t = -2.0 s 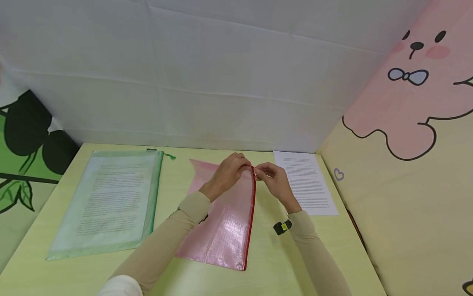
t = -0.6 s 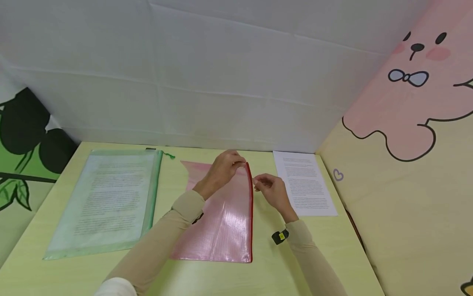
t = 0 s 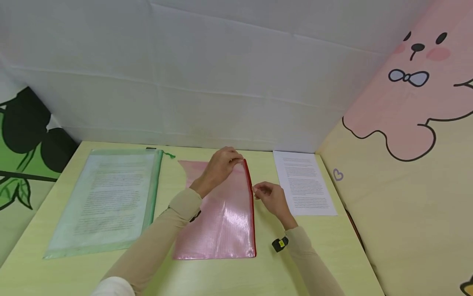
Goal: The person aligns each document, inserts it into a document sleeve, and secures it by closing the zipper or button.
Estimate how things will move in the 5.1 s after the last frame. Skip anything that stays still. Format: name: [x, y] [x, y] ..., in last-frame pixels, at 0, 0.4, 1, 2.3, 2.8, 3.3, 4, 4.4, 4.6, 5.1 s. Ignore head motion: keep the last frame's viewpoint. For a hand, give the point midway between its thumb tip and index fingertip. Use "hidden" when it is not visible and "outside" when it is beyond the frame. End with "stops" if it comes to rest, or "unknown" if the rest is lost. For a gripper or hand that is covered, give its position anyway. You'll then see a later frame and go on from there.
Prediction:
pink document sleeve with red zipper: [217, 210] [217, 209] [219, 207] [215, 199] [213, 198] [214, 199] [214, 197] [215, 196] [215, 196] [218, 201]
left hand: [236, 161] [236, 160] [233, 158] [228, 147] [225, 143] [223, 141] [222, 140] [226, 142] [228, 144] [230, 151]
right hand: [246, 188] [247, 192] [249, 202] unknown

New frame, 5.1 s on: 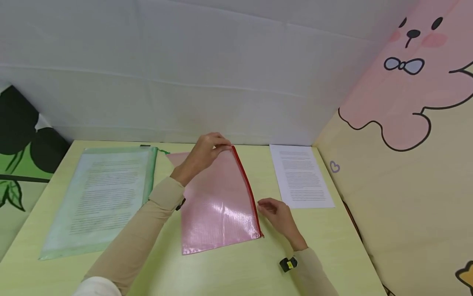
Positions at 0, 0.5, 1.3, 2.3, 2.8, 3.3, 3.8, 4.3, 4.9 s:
pink document sleeve with red zipper: [214, 200] [215, 201] [215, 205] [214, 211] [213, 212] stops
left hand: [225, 149] [225, 151] [225, 160] [231, 167] [229, 170] [231, 173] [240, 176] [253, 184] [262, 188]
right hand: [252, 206] [246, 203] [244, 208] [243, 215] [244, 213] [253, 204] [269, 193] [284, 189] [299, 186]

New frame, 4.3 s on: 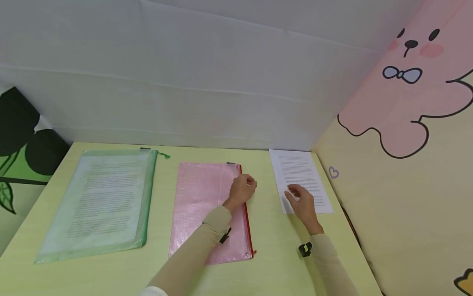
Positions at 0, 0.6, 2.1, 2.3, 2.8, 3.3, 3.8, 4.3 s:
white printed document: [300, 180] [300, 180] [300, 180] [299, 180] [297, 182] [291, 183] stops
left hand: [249, 182] [258, 186] [267, 187] [269, 188] [273, 196] [269, 198] [262, 197] [257, 192]
right hand: [279, 189] [295, 187] [314, 191] [313, 191] [315, 192] [311, 194] stops

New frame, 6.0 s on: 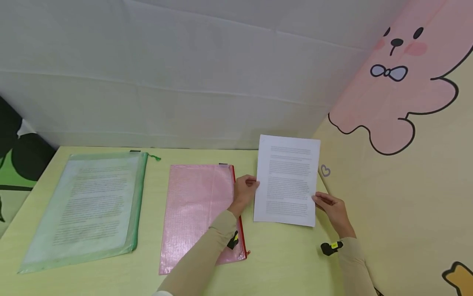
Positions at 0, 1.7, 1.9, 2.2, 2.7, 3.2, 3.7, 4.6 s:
white printed document: [287, 180] [289, 193] [286, 190] [286, 180] [284, 182] [282, 187] [280, 193] [282, 193]
left hand: [252, 181] [246, 182] [246, 181] [247, 179] [244, 181] [228, 191] [227, 200] [223, 198]

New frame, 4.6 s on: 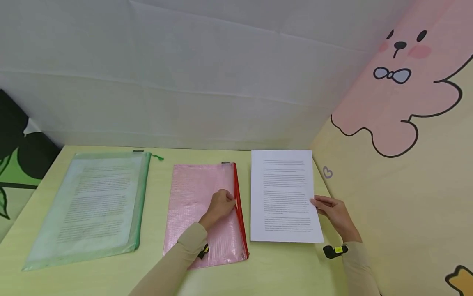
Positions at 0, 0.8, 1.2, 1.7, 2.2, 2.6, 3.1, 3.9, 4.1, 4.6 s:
pink document sleeve with red zipper: [204, 213] [203, 211] [203, 211] [202, 211] [204, 212] [204, 213] [206, 215] [211, 220] stops
white printed document: [285, 195] [272, 199] [270, 201] [267, 199] [263, 198] [266, 199] [262, 201] [266, 198] [268, 198] [262, 200]
right hand: [305, 199] [295, 199] [292, 200] [290, 197] [288, 196] [290, 194] [285, 194] [289, 191] [290, 191] [287, 195]

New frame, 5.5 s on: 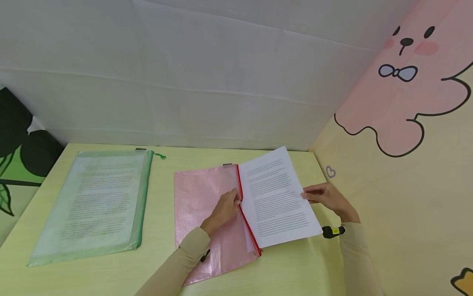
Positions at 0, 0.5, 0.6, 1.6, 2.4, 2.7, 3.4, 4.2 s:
white printed document: [273, 199] [270, 198] [270, 198] [277, 199] [273, 202] [269, 204] [254, 204] [245, 206]
right hand: [295, 194] [292, 194] [292, 194] [298, 196] [295, 198] [291, 198] [278, 200] [269, 204]

